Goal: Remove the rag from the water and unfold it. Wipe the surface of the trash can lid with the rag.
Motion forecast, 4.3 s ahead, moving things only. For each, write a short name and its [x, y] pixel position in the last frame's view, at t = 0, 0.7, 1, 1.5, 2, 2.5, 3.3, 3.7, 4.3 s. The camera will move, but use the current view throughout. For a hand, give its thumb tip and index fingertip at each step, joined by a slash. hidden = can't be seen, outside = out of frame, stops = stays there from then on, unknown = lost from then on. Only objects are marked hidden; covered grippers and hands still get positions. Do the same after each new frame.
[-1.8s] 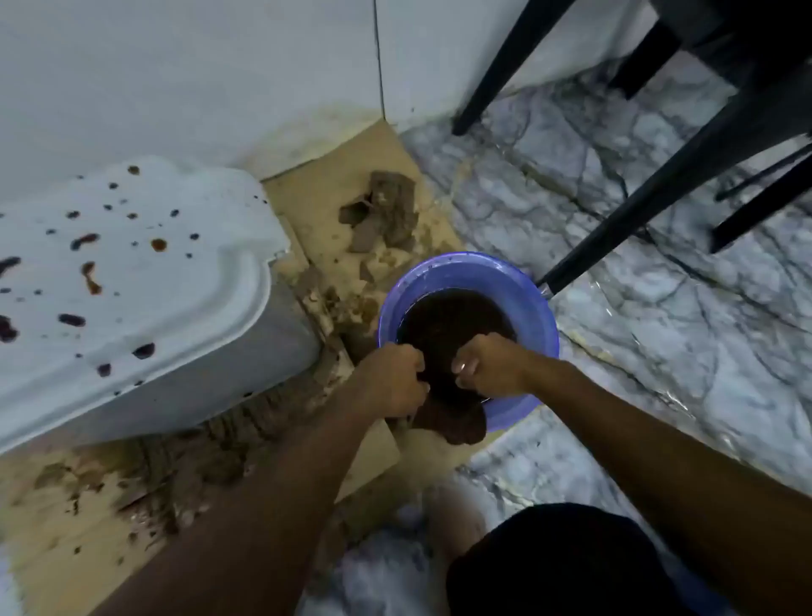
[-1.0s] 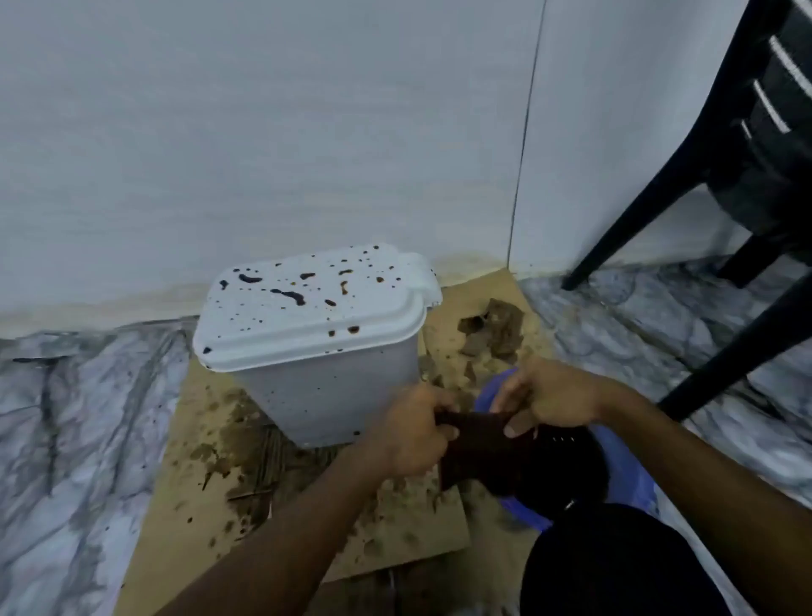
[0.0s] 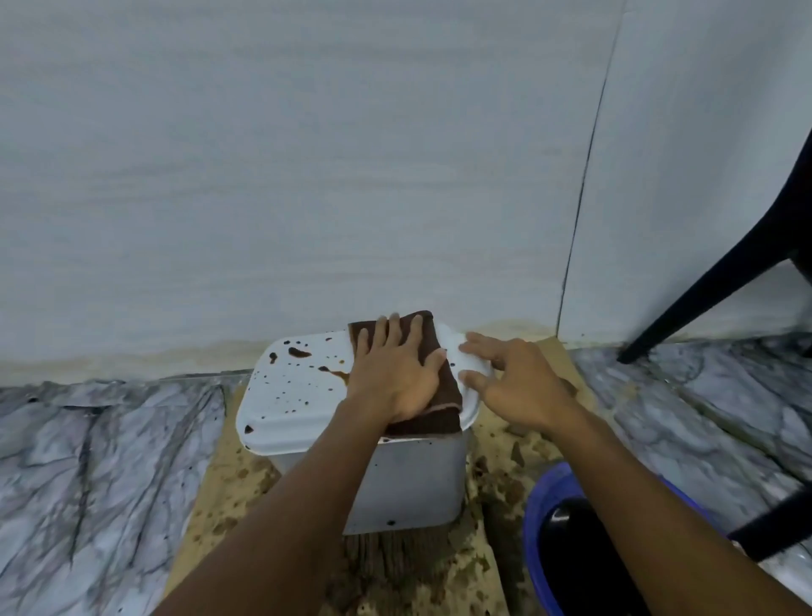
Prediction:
brown rag: [409, 375] [420, 379] [354, 392] [352, 398] [335, 401] [343, 405] [313, 388] [339, 397] [335, 404]
left hand: [438, 345]/[417, 309] [448, 353]/[434, 315] [377, 365]/[364, 329] [375, 379]/[366, 339] [357, 376]/[346, 335] [369, 384]/[357, 341] [328, 353]/[307, 323] [364, 374]/[352, 333] [363, 387]/[356, 344]
right hand: [462, 374]/[458, 345] [467, 376]/[462, 353] [463, 377]/[459, 353] [448, 373]/[450, 352] [422, 365]/[412, 347] stops

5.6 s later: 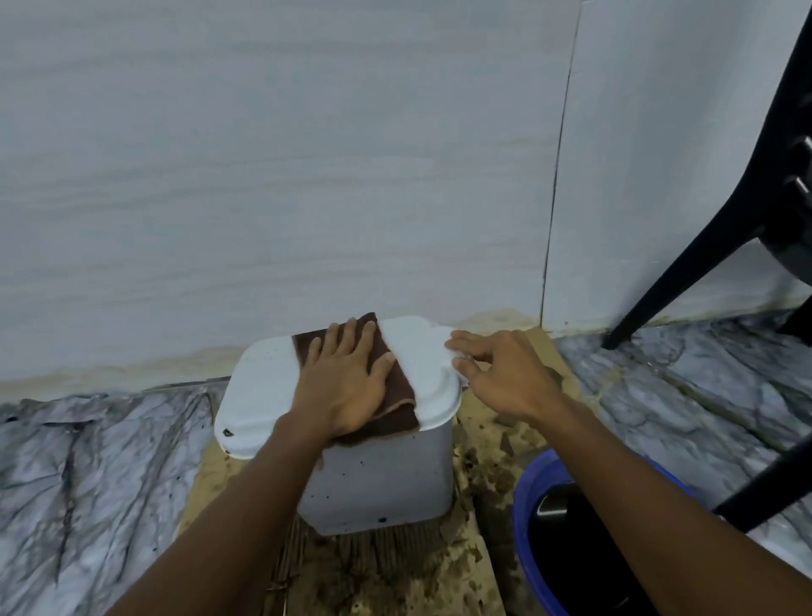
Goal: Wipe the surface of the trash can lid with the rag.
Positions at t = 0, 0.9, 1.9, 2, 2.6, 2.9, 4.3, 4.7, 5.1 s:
brown rag: [363, 378] [328, 374] [381, 393] [371, 393] [354, 398] [339, 400] [382, 393] [382, 395] [320, 406]
left hand: [385, 349]/[368, 316] [347, 344]/[334, 312] [419, 395]/[397, 338] [407, 401]/[388, 342] [383, 403]/[372, 349] [378, 400]/[358, 348] [420, 397]/[389, 343] [429, 396]/[385, 345] [364, 412]/[322, 360]
right hand: [457, 362]/[446, 345] [384, 353]/[369, 335] [410, 356]/[402, 341] [406, 356]/[400, 340] [404, 358]/[398, 342] [404, 356]/[397, 342] [408, 357]/[399, 343] stops

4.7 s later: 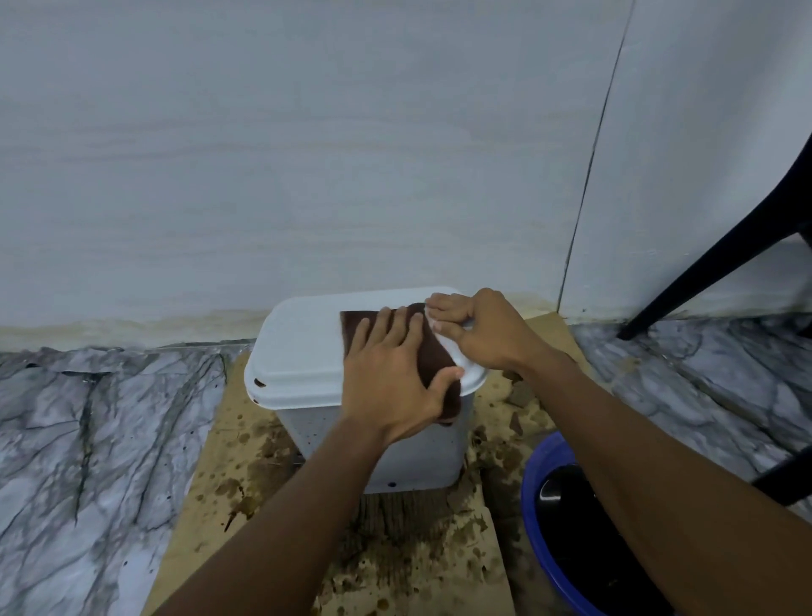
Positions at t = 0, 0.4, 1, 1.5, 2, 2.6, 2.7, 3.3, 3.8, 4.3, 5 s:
brown rag: [409, 359] [347, 366] [309, 369] [316, 357] [318, 353] [310, 356] [310, 358] [326, 341] [322, 344] [323, 341] [318, 353]
white pedal trash can with lid: [374, 387] [374, 387] [374, 387] [374, 387] [374, 387] [374, 387] [374, 387] [374, 387] [374, 387] [374, 387] [349, 366]
left hand: [458, 363]/[413, 312] [392, 374]/[349, 322] [312, 348]/[286, 314] [328, 329]/[300, 298] [334, 323]/[315, 289] [313, 319]/[293, 295] [308, 320]/[284, 297] [347, 300]/[336, 284] [346, 300]/[335, 299] [355, 297]/[338, 304] [321, 295]/[289, 320]
right hand: [440, 326]/[430, 313] [440, 329]/[429, 317] [433, 328]/[426, 311] [409, 331]/[404, 303] [407, 331]/[404, 304] [395, 325]/[396, 293] [395, 324]/[393, 292] [370, 384]/[383, 308] [383, 404]/[390, 325] [388, 391]/[384, 337] [363, 352]/[393, 291]

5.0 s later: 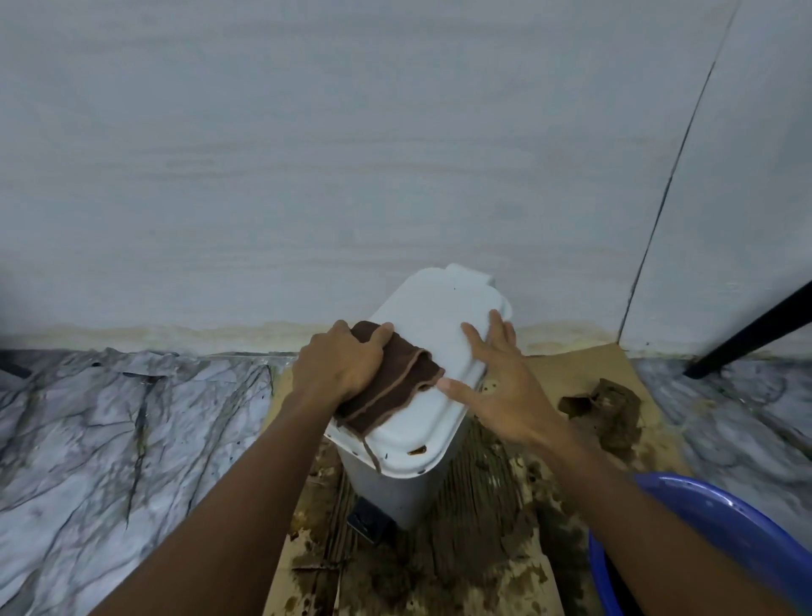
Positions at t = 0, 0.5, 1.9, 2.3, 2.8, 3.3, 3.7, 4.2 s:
brown rag: [384, 377] [399, 394] [421, 402] [411, 411] [408, 415] [395, 424] [418, 404] [411, 421]
left hand: [394, 318]/[354, 341] [386, 337]/[340, 354] [494, 398]/[440, 346] [464, 430]/[419, 360] [451, 450]/[413, 369] [439, 468]/[406, 378] [500, 417]/[440, 361] [486, 441]/[421, 385]
right hand: [438, 381]/[465, 317] [443, 361]/[454, 308] [452, 361]/[440, 334] stops

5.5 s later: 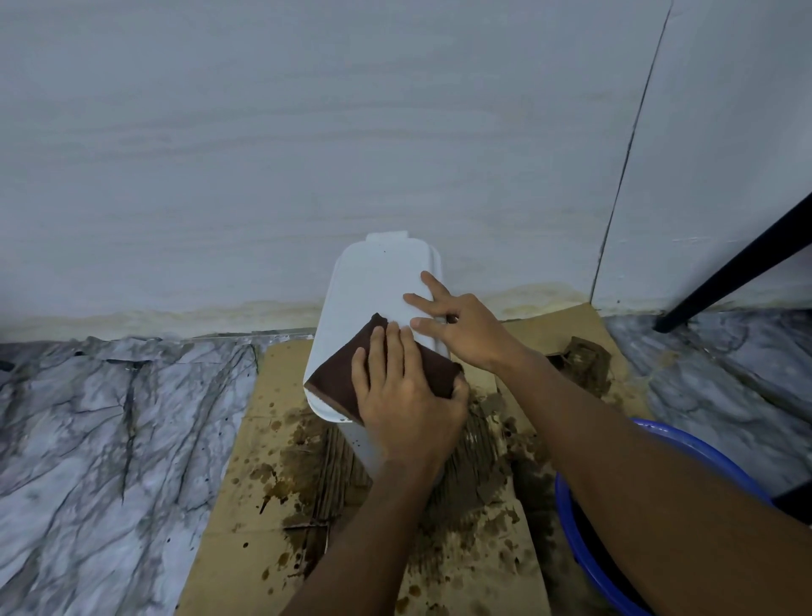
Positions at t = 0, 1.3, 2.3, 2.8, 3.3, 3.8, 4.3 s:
brown rag: [381, 371] [384, 367] [352, 377] [368, 364] [352, 371] [345, 375] [353, 368]
left hand: [455, 374]/[402, 331] [456, 382]/[421, 326] [346, 344]/[324, 312] [412, 339]/[381, 287] [396, 415]/[371, 330] [374, 414]/[343, 331] [380, 392]/[355, 308]

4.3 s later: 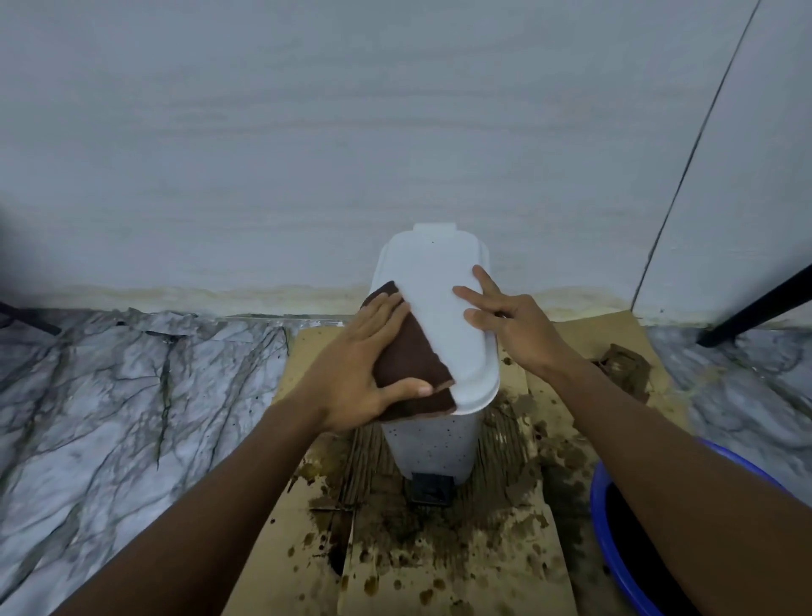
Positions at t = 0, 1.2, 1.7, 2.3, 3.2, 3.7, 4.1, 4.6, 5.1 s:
brown rag: [403, 356] [413, 329] [416, 383] [411, 378] [381, 319] [405, 336] [401, 323] [373, 287] [387, 301]
white pedal trash can with lid: [433, 358] [435, 361] [425, 378] [425, 378] [423, 374] [434, 361] [433, 368] [431, 358] [441, 351]
left hand: [432, 382]/[407, 296] [411, 290]/[372, 306] [455, 398]/[395, 323] [459, 397]/[427, 322] [399, 298]/[345, 267] [423, 311]/[339, 309] [447, 307]/[400, 265] [402, 274]/[366, 244] [408, 280]/[358, 257]
right hand: [465, 315]/[453, 291] [454, 317]/[475, 280] [444, 322]/[432, 300] [445, 321]/[431, 301] [455, 331]/[476, 301] [475, 303]/[479, 284] [485, 317]/[497, 286] [469, 335]/[503, 303] [508, 282]/[511, 260]

